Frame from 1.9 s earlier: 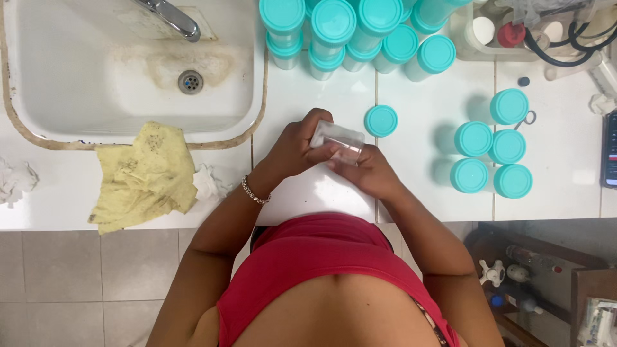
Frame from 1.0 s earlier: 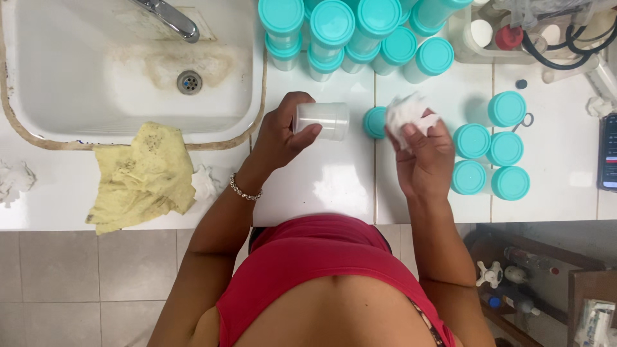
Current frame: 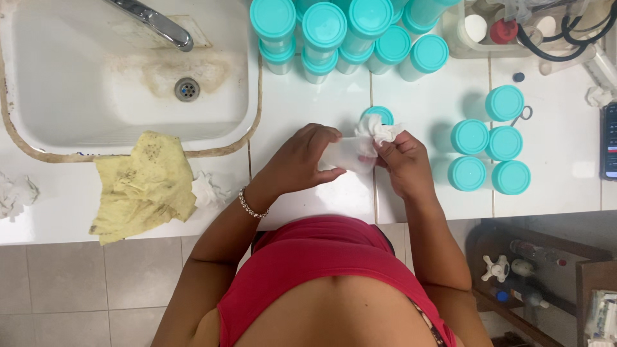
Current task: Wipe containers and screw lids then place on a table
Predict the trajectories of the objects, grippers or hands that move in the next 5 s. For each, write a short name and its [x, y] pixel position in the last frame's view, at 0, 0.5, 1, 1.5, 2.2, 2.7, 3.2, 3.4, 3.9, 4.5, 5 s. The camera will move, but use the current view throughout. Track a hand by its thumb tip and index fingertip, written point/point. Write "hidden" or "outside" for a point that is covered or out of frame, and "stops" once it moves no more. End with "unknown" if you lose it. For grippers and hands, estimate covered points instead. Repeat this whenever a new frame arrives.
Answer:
clear plastic container: [348, 154] [339, 155] [339, 161] [339, 161] [339, 161] [339, 161] [339, 161] [339, 161] [332, 158] hidden hidden
teal screw lid: [377, 116] [361, 118] [345, 121] [305, 118] [311, 132] [321, 131] [336, 135] [350, 148] [358, 157] [353, 196] [364, 171]
crumpled white tissue: [377, 130] [367, 120] [383, 108] [357, 125] [333, 135] [341, 143] [387, 131] [392, 131] stops
left hand: [339, 167]/[338, 139] [334, 176]/[336, 142] [345, 162]/[317, 106] [321, 135]/[287, 102] [312, 159]/[313, 108] [325, 157]/[319, 108] [336, 156]/[339, 108] [351, 165]/[355, 118] [345, 175]/[317, 116] [334, 213]/[343, 193] [355, 164]/[355, 149]
right hand: [375, 137]/[372, 132] [366, 139]/[370, 118] [359, 117]/[358, 103] [357, 110]/[347, 125] [335, 150]/[327, 140] [343, 150]/[341, 140] [394, 147]/[402, 110] [344, 181]/[365, 130] [341, 172]/[367, 125] [337, 208]/[329, 190] [351, 162]/[357, 136]

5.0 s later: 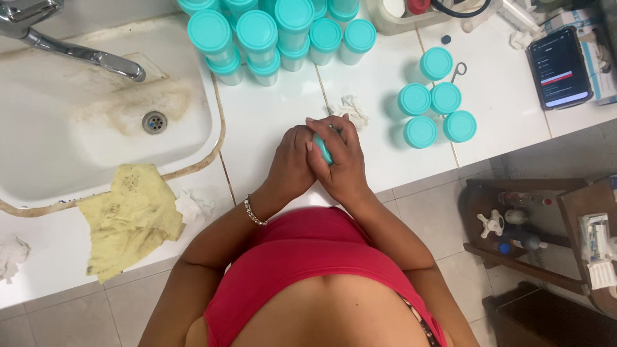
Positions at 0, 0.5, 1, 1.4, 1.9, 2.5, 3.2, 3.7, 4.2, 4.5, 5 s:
clear plastic container: hidden [368, 95] hidden hidden hidden [386, 65] stops
teal screw lid: [323, 148] [363, 81] [407, 60] [402, 54] stops
clear plastic container: hidden hidden hidden hidden hidden [274, 116] [231, 136] [200, 119] [166, 99] [231, 133] [262, 113]
teal screw lid: hidden hidden hidden hidden hidden [237, 97] [154, 177] [261, 172] [257, 173] stops
left hand: [319, 148]/[315, 134] [298, 155]/[282, 128] [284, 147]/[279, 137] [280, 146]/[276, 137] [264, 138]/[259, 132] [243, 161]/[194, 112] [174, 168]/[165, 145] [287, 183]/[267, 164] [287, 181]/[260, 148] [187, 137]/[232, 122] [236, 97]/[257, 101]
right hand: [310, 144]/[309, 120] [355, 102]/[355, 56] [397, 74]/[412, 47] [379, 50]/[414, 8] outside [277, 125]/[249, 76] [233, 154]/[228, 119] [142, 72]/[123, 87] [191, 113]/[158, 74] [223, 164]/[220, 115] [356, 123]/[348, 113]

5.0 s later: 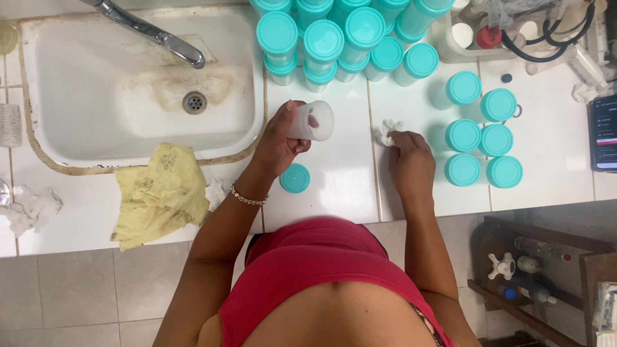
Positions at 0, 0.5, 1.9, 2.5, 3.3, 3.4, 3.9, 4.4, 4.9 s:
crumpled white tissue: [389, 132] [317, 156] [316, 155] [363, 143] [334, 139] [341, 136] [346, 140] [301, 165] [348, 170]
clear plastic container: [310, 120] [310, 147] [322, 156] [312, 132] [319, 143] [323, 143] [302, 116] [271, 111] [328, 149]
teal screw lid: [294, 178] [294, 178] [294, 178] [294, 178] [294, 178] [294, 178] [294, 178] [296, 167] [370, 150]
left hand: [290, 101]/[308, 108] [306, 120]/[314, 125] [312, 171]/[325, 142] [311, 150]/[303, 112] [315, 159]/[314, 125] [319, 164]/[318, 129] [299, 139]/[284, 108] [256, 129]/[273, 105] [322, 163]/[321, 135]
right hand: [397, 147]/[392, 135] [322, 168]/[329, 169] [341, 165]/[341, 168] [375, 148]/[362, 147] [349, 129]/[334, 119] [352, 130]/[338, 118] [343, 142]/[339, 138] [289, 181]/[290, 150] [399, 152]/[366, 121]

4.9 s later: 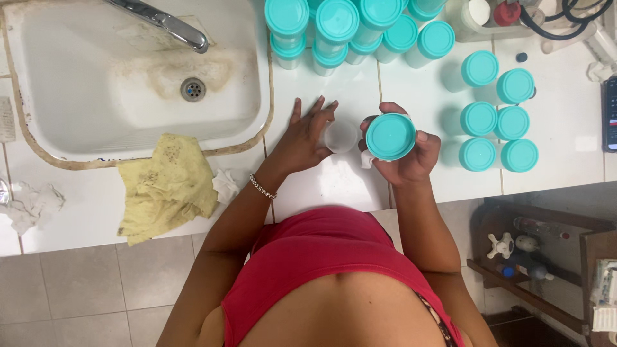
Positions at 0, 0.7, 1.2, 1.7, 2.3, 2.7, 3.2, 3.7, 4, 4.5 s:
crumpled white tissue: [366, 158] [380, 130] [384, 141] [379, 142] [386, 155] [435, 120] [458, 89] [402, 30] [404, 28] [349, 132]
clear plastic container: [340, 136] [332, 131] [330, 132] [334, 144] [345, 152] hidden hidden hidden hidden [433, 99]
teal screw lid: [390, 137] [356, 125] [362, 136] [358, 140] [373, 151] [430, 116] [453, 90] [458, 92] stops
clear plastic container: [369, 34] [369, 34] [369, 34] [369, 34] [369, 34] [369, 34] [369, 34] [369, 34] [373, 31] [333, 143]
teal screw lid: [382, 10] [382, 10] [382, 10] [382, 10] [382, 10] [382, 10] [382, 10] [382, 10] [387, 1] [320, 130]
left hand: [334, 151]/[333, 122] [337, 164]/[322, 103] [328, 145]/[333, 113] [335, 142]/[347, 131] [345, 159]/[356, 139] [340, 133]/[340, 119] [334, 130]/[336, 127] [329, 127]/[332, 126] [330, 127]/[332, 125] [341, 143]/[327, 98]
right hand: [419, 139]/[384, 106] [348, 148]/[369, 110] [357, 163]/[366, 116] [354, 164]/[363, 118] [358, 168]/[372, 131] [420, 131]/[444, 96] [429, 110]/[467, 75] [370, 50]/outside [374, 36]/outside [327, 150]/[339, 105]

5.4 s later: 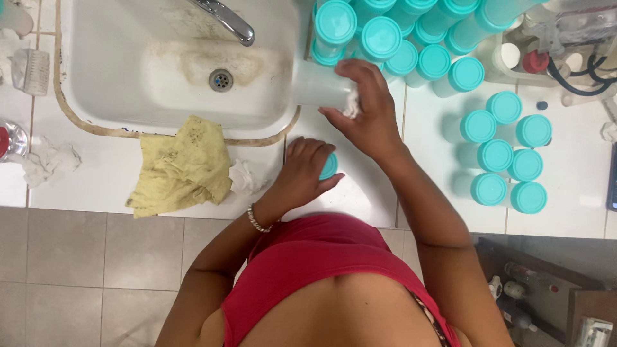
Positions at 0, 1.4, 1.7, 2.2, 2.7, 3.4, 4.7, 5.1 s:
crumpled white tissue: [351, 103] [346, 126] [395, 111] [347, 147] [336, 140] [340, 146] [351, 152] [346, 145]
clear plastic container: [321, 86] [313, 143] [329, 107] [331, 126] [336, 130] [344, 145] [362, 151] [357, 152]
left hand: [342, 175]/[332, 150] [312, 116]/[325, 120] [314, 89]/[329, 85] [322, 105]/[329, 109] [328, 109]/[333, 115] [346, 149]/[341, 125] [354, 170]/[361, 134] [350, 147]/[361, 130]
right hand: [322, 108]/[339, 72] [326, 154]/[316, 106] [398, 126]/[421, 107] [356, 144]/[350, 143] [354, 167]/[343, 148] [339, 171]/[332, 168] [359, 174]/[356, 168] [360, 168]/[362, 169]

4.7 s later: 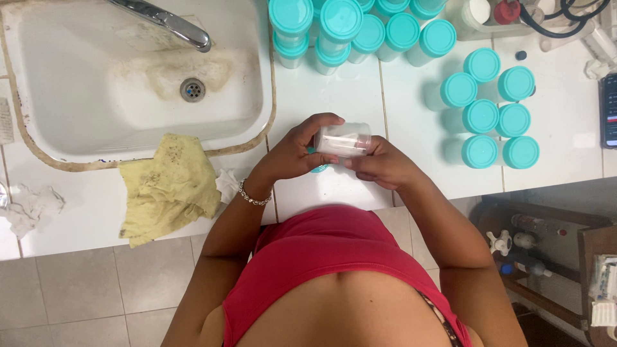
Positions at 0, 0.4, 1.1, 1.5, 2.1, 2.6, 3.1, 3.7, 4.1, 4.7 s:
crumpled white tissue: [333, 143] [327, 136] [321, 131] [353, 158] [320, 129] [342, 152] [355, 127] [384, 112] [343, 134] [325, 161]
clear plastic container: [343, 140] [338, 142] [330, 138] [313, 126] [306, 130] [336, 149] [337, 139] [323, 157] [299, 104] [319, 105]
left hand: [338, 161]/[339, 122] [329, 138]/[339, 119] [326, 129]/[326, 120] [293, 107]/[311, 107] [306, 106]/[322, 116] [337, 163]/[327, 127] [331, 138]/[335, 121] [294, 148]/[334, 133] [268, 106]/[304, 100] [326, 127]/[307, 96]
right hand: [345, 163]/[340, 158] [346, 157]/[347, 158] [329, 168]/[334, 165] [369, 165]/[365, 153] [332, 153]/[316, 144] [339, 151]/[335, 150] [363, 123]/[357, 117] [389, 104]/[389, 93] [353, 127]/[349, 131] [319, 178]/[328, 150]

